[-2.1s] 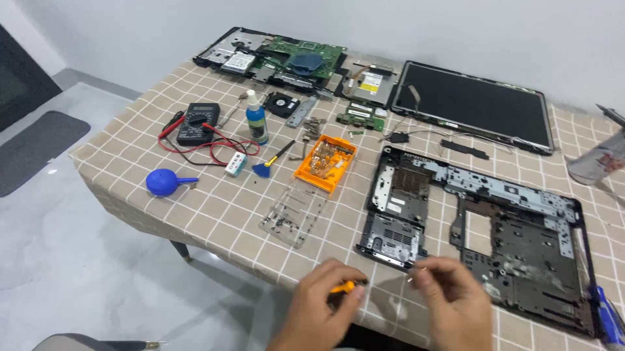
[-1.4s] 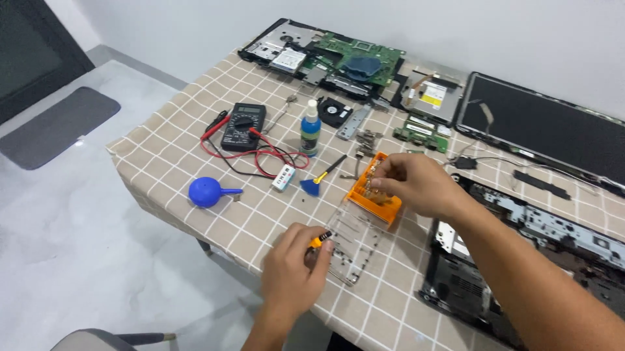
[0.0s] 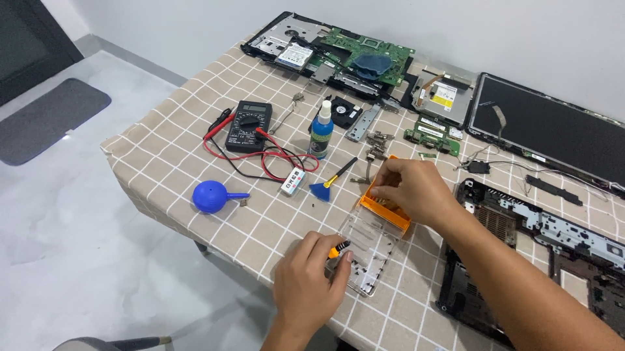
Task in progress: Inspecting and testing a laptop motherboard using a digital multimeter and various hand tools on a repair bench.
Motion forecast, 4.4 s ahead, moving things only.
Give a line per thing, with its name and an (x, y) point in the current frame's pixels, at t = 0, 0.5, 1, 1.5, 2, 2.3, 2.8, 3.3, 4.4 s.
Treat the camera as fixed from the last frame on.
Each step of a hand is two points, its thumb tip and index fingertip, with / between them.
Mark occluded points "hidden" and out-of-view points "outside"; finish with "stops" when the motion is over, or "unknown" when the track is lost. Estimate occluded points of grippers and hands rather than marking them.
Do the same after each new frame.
orange and black screwdriver handle: (336, 252) (336, 252) (339, 252) (339, 254) (338, 252) (337, 251) (309, 243) (529, 296) (414, 236)
black laptop bottom case: (557, 268) (557, 268) (557, 268) (557, 268) (557, 268) (557, 268) (557, 268) (557, 268) (554, 296)
left hand: (348, 253)/(342, 242) (349, 255)/(342, 243) (342, 258)/(344, 243) (341, 259)/(343, 244) (344, 260)/(344, 244) (347, 259)/(346, 245) (340, 252)/(332, 233) (584, 319)/(578, 297) (502, 290)/(485, 249)
right hand: (371, 194)/(376, 192) (372, 194)/(378, 193) (378, 189)/(379, 183) (380, 189)/(375, 185) (376, 191)/(373, 182) (401, 181)/(404, 171) (613, 260)/(611, 252) (608, 327)/(590, 297) (600, 280)/(623, 244)

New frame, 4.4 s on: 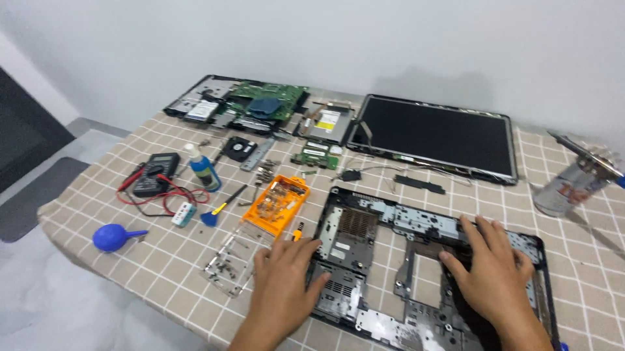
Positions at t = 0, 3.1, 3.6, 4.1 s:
black laptop bottom case: (422, 278) (409, 231) (415, 264) (425, 274)
green laptop motherboard: (266, 99) (259, 125) (259, 257) (257, 255)
left hand: (330, 274)/(321, 241) (245, 177)/(244, 158) (219, 326)/(227, 292) (220, 335)/(225, 300)
right hand: (443, 255)/(462, 219) (482, 235)/(492, 205) (442, 261)/(457, 224) outside/(415, 320)

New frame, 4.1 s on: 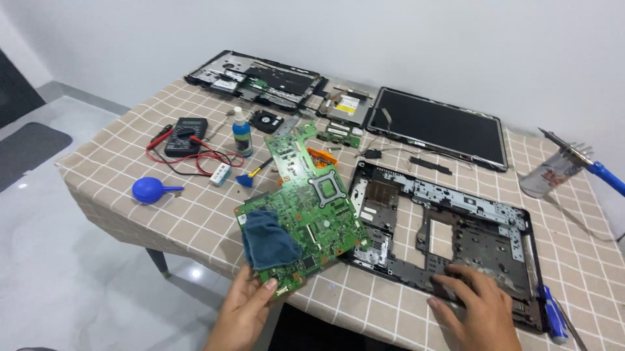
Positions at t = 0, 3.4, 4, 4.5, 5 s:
black laptop bottom case: (441, 242) (268, 79) stops
green laptop motherboard: (301, 216) hidden (404, 236) (389, 228) (407, 238)
dark blue cloth: (269, 240) (333, 242) (571, 207) (508, 226) (494, 228)
right hand: (433, 302)/(437, 277) (345, 263)/(331, 230) (570, 212)/(582, 200) (512, 198)/(500, 209) (461, 242)/(481, 237)

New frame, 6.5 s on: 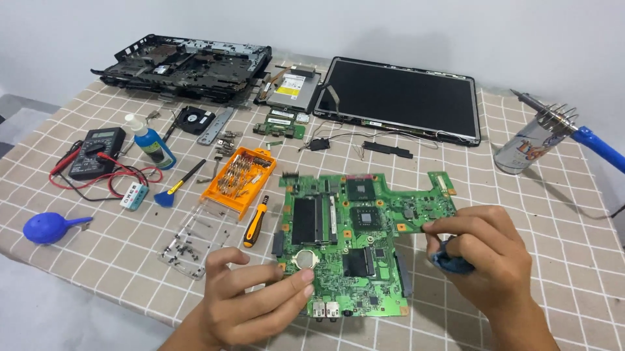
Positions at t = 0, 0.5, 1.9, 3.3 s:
green laptop motherboard: (350, 240) (347, 239) (340, 290) (232, 277)
dark blue cloth: (452, 261) (482, 235) (464, 229) hidden
left hand: (308, 285)/(308, 295) (302, 284)/(307, 293) outside/(318, 310) (292, 298)/(312, 277)
right hand: (426, 232)/(452, 257) (429, 226)/(487, 221) (438, 236)/(447, 239) (111, 201)/(107, 177)

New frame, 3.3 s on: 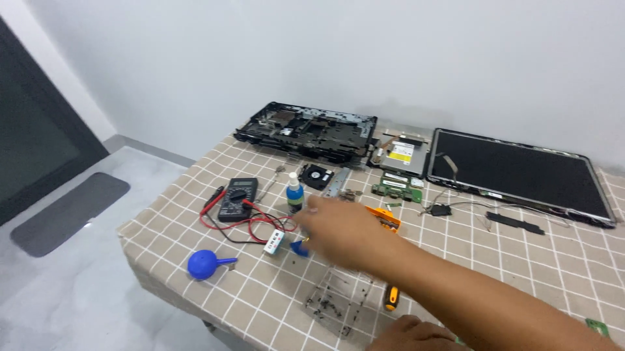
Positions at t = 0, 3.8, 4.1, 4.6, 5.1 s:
black digital multimeter: (237, 199) (195, 161) (203, 171) (313, 243) (587, 341)
red and black test probes: (213, 200) (210, 178) (185, 203) (345, 244) (547, 296)
left hand: outside (204, 161)/(211, 162) (186, 177)/(216, 166) (291, 258)/(335, 193) outside/(593, 313)

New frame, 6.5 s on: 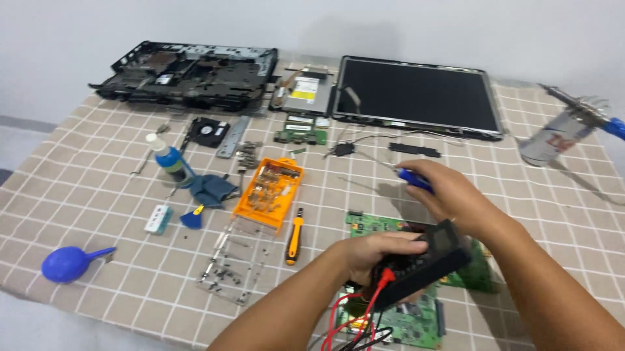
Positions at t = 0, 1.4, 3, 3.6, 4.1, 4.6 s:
black digital multimeter: (422, 265) (460, 255) (549, 246) (541, 246) stops
red and black test probes: hidden (439, 217) (515, 225) (477, 315) outside outside
blue screwdriver and metal tweezers: (412, 178) (352, 170) stops
left hand: (421, 246)/(433, 258) (458, 239)/(460, 222) (525, 228)/(534, 237) unknown
right hand: (408, 190)/(400, 166) (575, 238)/(528, 199) (559, 247)/(547, 228) (595, 213)/(592, 195) outside outside

